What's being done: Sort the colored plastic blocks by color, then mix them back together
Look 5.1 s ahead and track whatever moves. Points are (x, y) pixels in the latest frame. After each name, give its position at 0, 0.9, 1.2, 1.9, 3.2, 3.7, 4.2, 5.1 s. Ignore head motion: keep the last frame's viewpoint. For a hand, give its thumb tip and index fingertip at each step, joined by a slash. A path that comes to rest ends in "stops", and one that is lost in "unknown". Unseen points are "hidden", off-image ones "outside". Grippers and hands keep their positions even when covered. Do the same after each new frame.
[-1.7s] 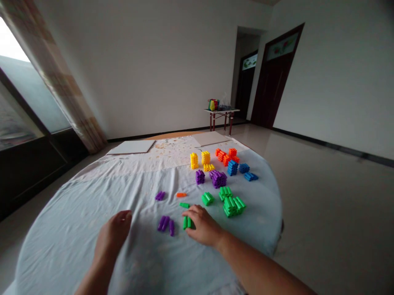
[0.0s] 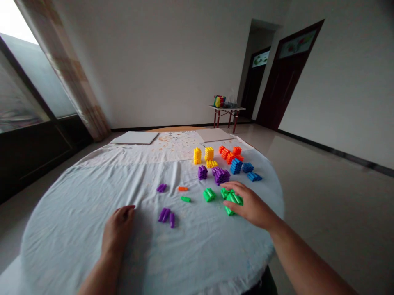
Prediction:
single green block: (186, 199) (188, 203) (235, 198) (241, 200) stops
bunch of purple blocks: (164, 215) (164, 215) (164, 215) (164, 215) (178, 201) (179, 201) (178, 203) (223, 170)
right hand: (225, 204)/(219, 188) (188, 210)/(187, 203) (229, 203)/(231, 196) (243, 199)/(244, 192) (179, 207)/(177, 198) (178, 206)/(178, 198) (180, 207)/(174, 195) (230, 173)/(222, 164)

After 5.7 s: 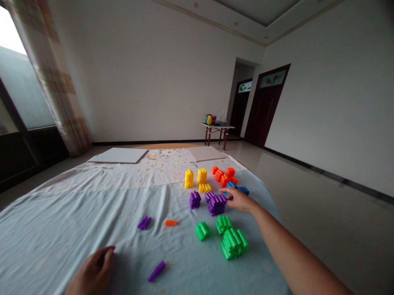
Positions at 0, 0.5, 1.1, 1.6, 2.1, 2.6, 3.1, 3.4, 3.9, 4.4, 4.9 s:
small purple block: (145, 223) (145, 223) (143, 227) (146, 235) (144, 237) (146, 226) (199, 197) (216, 188) (217, 189) (208, 193) (208, 193)
right hand: (229, 203)/(219, 192) (185, 221)/(173, 214) (143, 231)/(140, 226) (145, 245)/(136, 236) (142, 248)/(143, 240) (145, 238)/(146, 228) unknown

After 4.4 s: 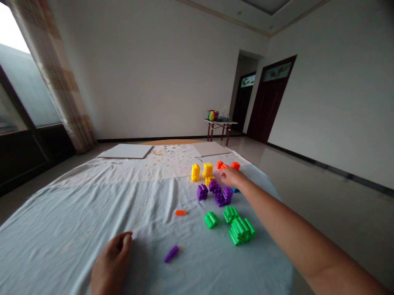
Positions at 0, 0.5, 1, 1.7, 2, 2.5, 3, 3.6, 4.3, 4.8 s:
small purple block: (215, 185) (215, 185) (214, 188) (213, 193) (215, 187) stops
left hand: (131, 235)/(132, 236) (130, 236)/(131, 236) (131, 235)/(131, 237) (132, 235)/(132, 236) (132, 234)/(132, 236) (133, 234)/(132, 235) (132, 233)/(132, 235) (132, 234)/(131, 235) (216, 189)/(214, 197) (218, 183)/(218, 195)
right hand: (224, 179)/(222, 179) (220, 181)/(219, 181) (211, 182)/(213, 178) (213, 200)/(214, 199) (215, 182)/(218, 182) (212, 186)/(218, 184) (215, 193)/(216, 187) (217, 198)/(218, 191) (216, 198)/(217, 189) (229, 183)/(226, 183)

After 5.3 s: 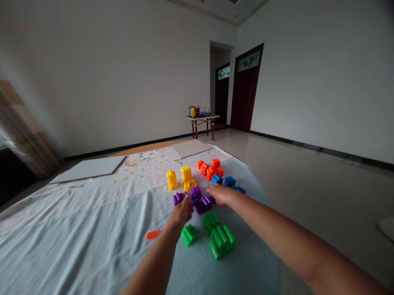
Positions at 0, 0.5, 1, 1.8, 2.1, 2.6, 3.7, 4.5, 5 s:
short purple block: hidden hidden hidden hidden (190, 199) (191, 203) (172, 224) (152, 231) (155, 229)
left hand: (190, 191)/(193, 205) (158, 205)/(170, 212) (132, 237)/(147, 237) (128, 239)/(144, 240) (123, 240)/(141, 240) (123, 240)/(141, 240) (163, 226)/(170, 223) (152, 233)/(150, 228) (155, 233)/(152, 227)
right hand: (218, 201)/(206, 196) (206, 190)/(200, 187) (217, 201)/(208, 200) (209, 186)/(205, 185) (193, 204)/(187, 197) (193, 211)/(190, 202) (172, 230)/(172, 225) (191, 209)/(189, 203) (207, 195)/(204, 187)

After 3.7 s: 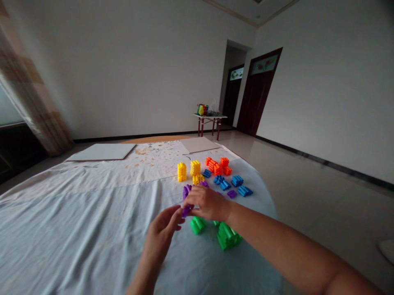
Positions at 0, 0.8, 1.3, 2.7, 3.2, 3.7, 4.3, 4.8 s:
short purple block: (186, 211) (165, 214) (168, 213) hidden hidden hidden hidden hidden
left hand: (180, 210)/(182, 209) (166, 216)/(163, 212) (169, 216)/(164, 211) (203, 193)/(199, 200) (213, 200)/(213, 206) (216, 200)/(215, 206) (235, 233)/(230, 227) (226, 246)/(219, 244)
right hand: (186, 216)/(185, 212) (199, 201)/(197, 195) (217, 189)/(215, 182) (228, 195)/(225, 193) (219, 201)/(218, 201) (221, 201)/(220, 198) (243, 235)/(239, 227) (248, 229)/(244, 223)

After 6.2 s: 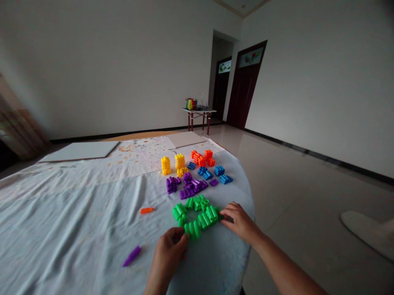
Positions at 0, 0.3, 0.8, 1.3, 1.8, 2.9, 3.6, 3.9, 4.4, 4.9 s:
small green block: hidden hidden hidden (207, 200) (209, 190) (218, 193) (214, 195) hidden hidden hidden
left hand: (189, 233)/(186, 234) (189, 232)/(188, 234) (189, 231)/(189, 236) (188, 231)/(188, 233) (188, 231)/(189, 233) (188, 202)/(186, 200) (190, 196)/(186, 191) (191, 193)/(185, 189) (204, 201)/(199, 192) (192, 229)/(191, 226)
right hand: (223, 220)/(219, 217) (215, 215)/(214, 207) (223, 216)/(218, 206) (203, 205)/(204, 199) (213, 197)/(210, 191) (218, 198)/(216, 193) (215, 200)/(211, 196) (218, 202)/(207, 199) (209, 215)/(203, 192) (214, 199)/(204, 186)

